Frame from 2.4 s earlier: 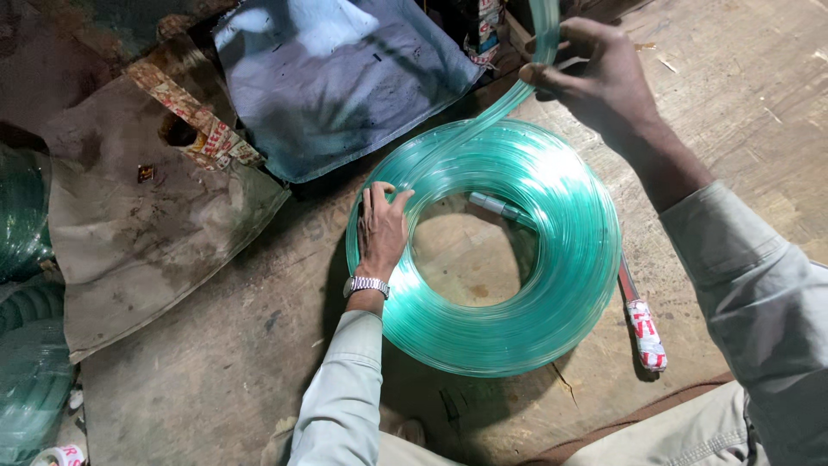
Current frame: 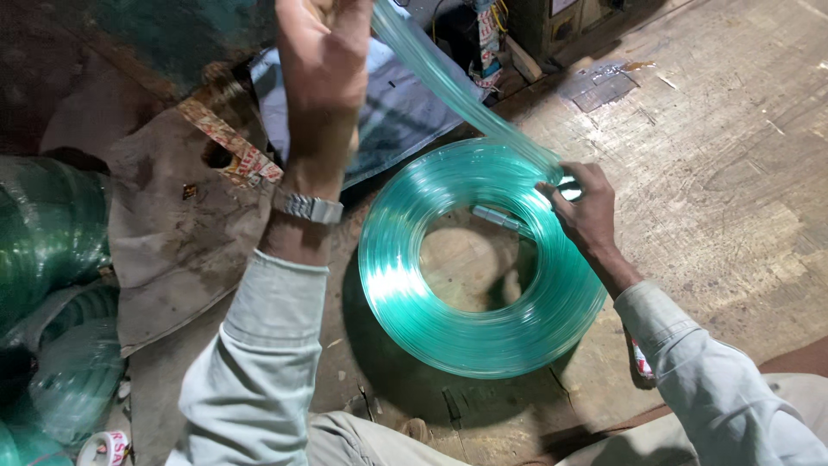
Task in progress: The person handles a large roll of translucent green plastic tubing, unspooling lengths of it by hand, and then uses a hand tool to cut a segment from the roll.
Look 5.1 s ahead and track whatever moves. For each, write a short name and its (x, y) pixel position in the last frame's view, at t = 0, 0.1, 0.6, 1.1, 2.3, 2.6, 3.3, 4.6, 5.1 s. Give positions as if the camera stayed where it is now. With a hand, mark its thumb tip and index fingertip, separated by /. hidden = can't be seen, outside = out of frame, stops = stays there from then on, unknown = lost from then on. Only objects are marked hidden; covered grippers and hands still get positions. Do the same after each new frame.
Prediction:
left hand: outside/(347, 19) outside (354, 98)/(390, 63) (345, 184)/(362, 167) (400, 252)/(391, 224) (393, 256)/(392, 231) (383, 264)/(383, 243) (390, 264)/(388, 247) (394, 255)/(389, 249)
right hand: (535, 185)/(552, 167) (535, 187)/(554, 168) (559, 193)/(557, 189) (543, 208)/(547, 196) (543, 225)/(570, 217) (545, 238)/(565, 225) (546, 245)/(563, 227) (506, 320)/(508, 305) (515, 319)/(517, 309)

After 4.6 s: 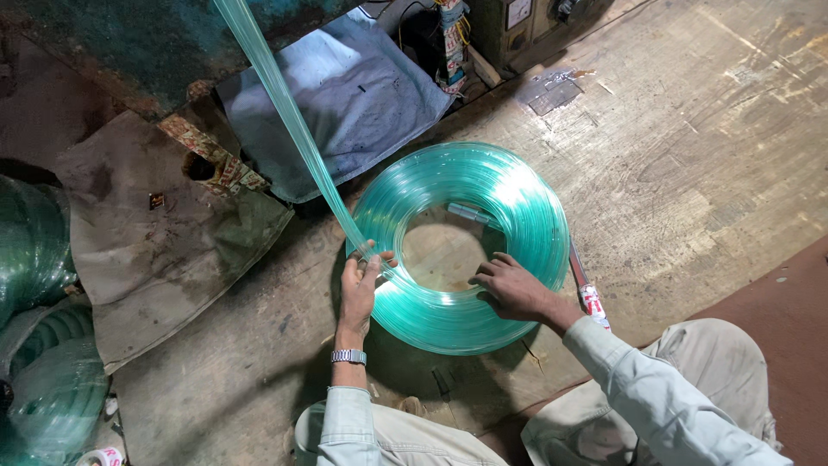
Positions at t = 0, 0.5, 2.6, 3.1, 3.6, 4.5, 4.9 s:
left hand: (375, 258)/(371, 243) (376, 249)/(371, 244) (388, 223)/(386, 209) (390, 228)/(398, 215) (394, 230)/(400, 217) (401, 218)/(410, 212) (399, 216)/(408, 211)

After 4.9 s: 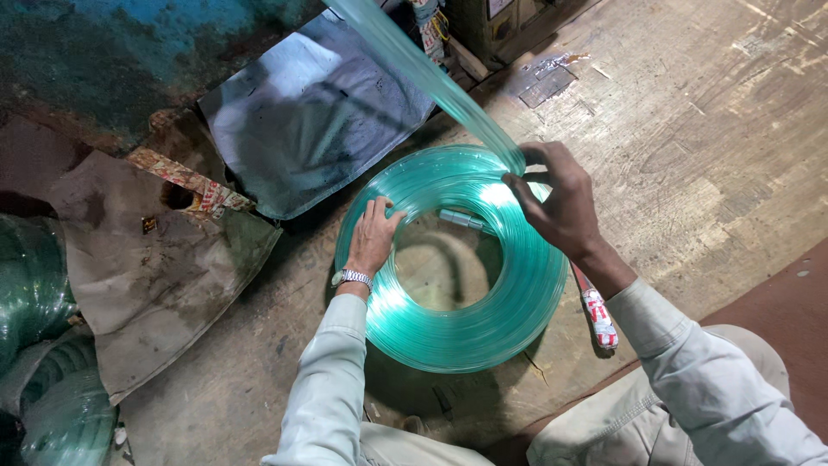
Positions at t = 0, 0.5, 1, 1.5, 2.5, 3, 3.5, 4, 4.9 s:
coil of translucent green plastic tubing: (452, 258) (456, 264) (462, 272) (459, 271) (447, 268) (447, 266) stops
left hand: (393, 225)/(402, 220) (362, 120)/(367, 93) (433, 154)/(426, 116) (369, 269)/(378, 224) (372, 306)/(367, 287) (369, 313)/(365, 284) (366, 312)/(361, 283) (358, 305)/(357, 284) (356, 284)/(355, 267)
right hand: (508, 173)/(520, 150) (515, 190)/(528, 169) (515, 204)/(532, 174) (521, 232)/(522, 205) (502, 245)/(514, 232) (504, 249)/(512, 229) (502, 255)/(514, 235) (504, 254)/(516, 229) (504, 257)/(515, 237)

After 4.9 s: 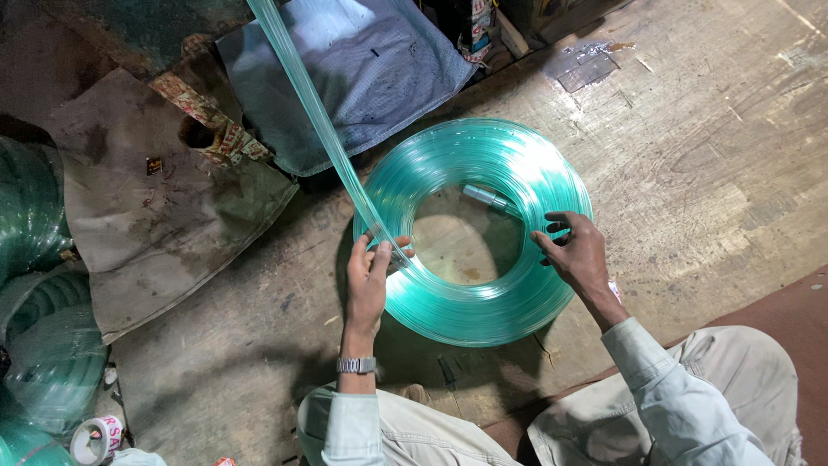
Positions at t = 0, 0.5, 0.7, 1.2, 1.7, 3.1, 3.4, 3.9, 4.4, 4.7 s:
coil of translucent green plastic tubing: (474, 232) (472, 231) (473, 231) (471, 229) (478, 230) (488, 238) (487, 242) (495, 247) (494, 244) (490, 243)
left hand: (384, 243)/(381, 227) (391, 237)/(387, 224) (392, 234)/(383, 227) (396, 223)/(374, 201) (385, 119)/(371, 102) (503, 81)/(509, 57) (517, 83)/(519, 62) outside outside (402, 14)/outside
right hand: (531, 236)/(545, 217) (529, 235)/(543, 218) (532, 234)/(543, 218) (542, 237)/(552, 221) (567, 238)/(576, 223) (530, 191)/(540, 166) (496, 123)/(515, 72) (511, 121)/(520, 98) (521, 128)/(530, 102) (522, 142)/(532, 120)

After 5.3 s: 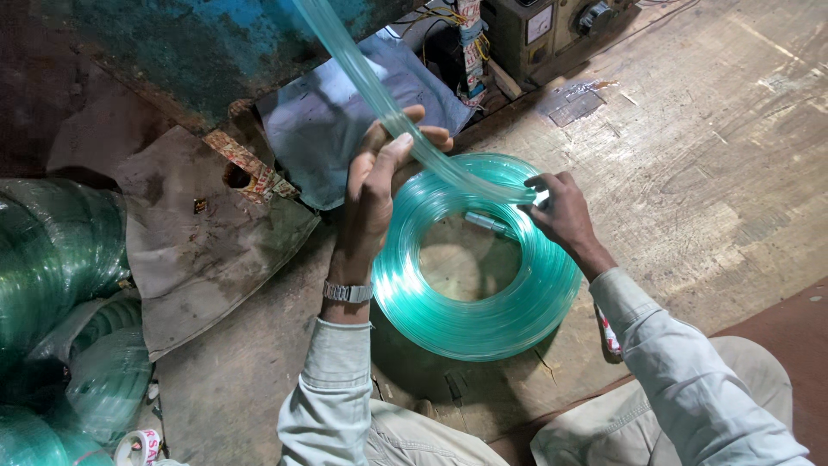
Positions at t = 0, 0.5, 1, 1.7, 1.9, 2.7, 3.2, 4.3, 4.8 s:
left hand: (405, 136)/(418, 110) (374, 215)/(401, 190) (381, 257)/(409, 230) (428, 271)/(451, 248) (445, 276)/(469, 256) (475, 294)/(480, 274) (458, 303)/(453, 286) (436, 311)/(426, 295) (432, 306)/(408, 296)
right hand: (525, 205)/(526, 183) (526, 203)/(527, 207) (509, 204)/(521, 205) (523, 222)/(536, 209) (532, 228)/(542, 210) (533, 263)/(553, 240) (533, 265)/(553, 240) (523, 292)/(530, 272) (515, 305)/(526, 288)

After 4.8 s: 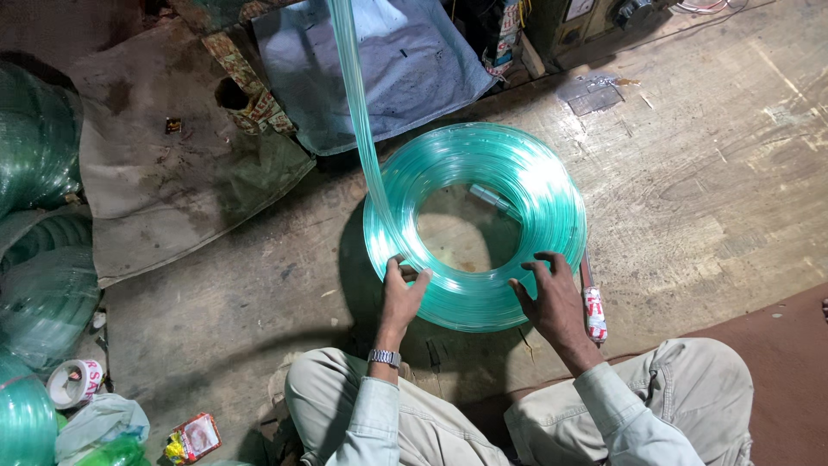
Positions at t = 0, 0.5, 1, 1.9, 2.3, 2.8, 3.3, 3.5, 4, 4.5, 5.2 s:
coil of translucent green plastic tubing: (475, 227) (476, 225) (475, 225) (479, 224) (484, 226) (489, 222) (500, 216) (511, 211) (502, 217) (492, 214) (491, 219)
left hand: (429, 270)/(403, 257) (404, 209)/(376, 200) (394, 216)/(375, 205) (398, 177)/(380, 156) (400, 180)/(389, 152) (438, 115)/(427, 95) outside/(506, 4) outside/(534, 2) (546, 60)/(550, 48) outside outside
right hand: (513, 281)/(527, 266) (477, 305)/(465, 287) (482, 316)/(459, 290) (452, 294)/(432, 274) (454, 294)/(434, 273) (451, 298)/(433, 276) (444, 287)/(439, 268) (448, 246)/(450, 219) (496, 103)/(530, 99) (516, 111)/(524, 102) (515, 133)/(521, 126)

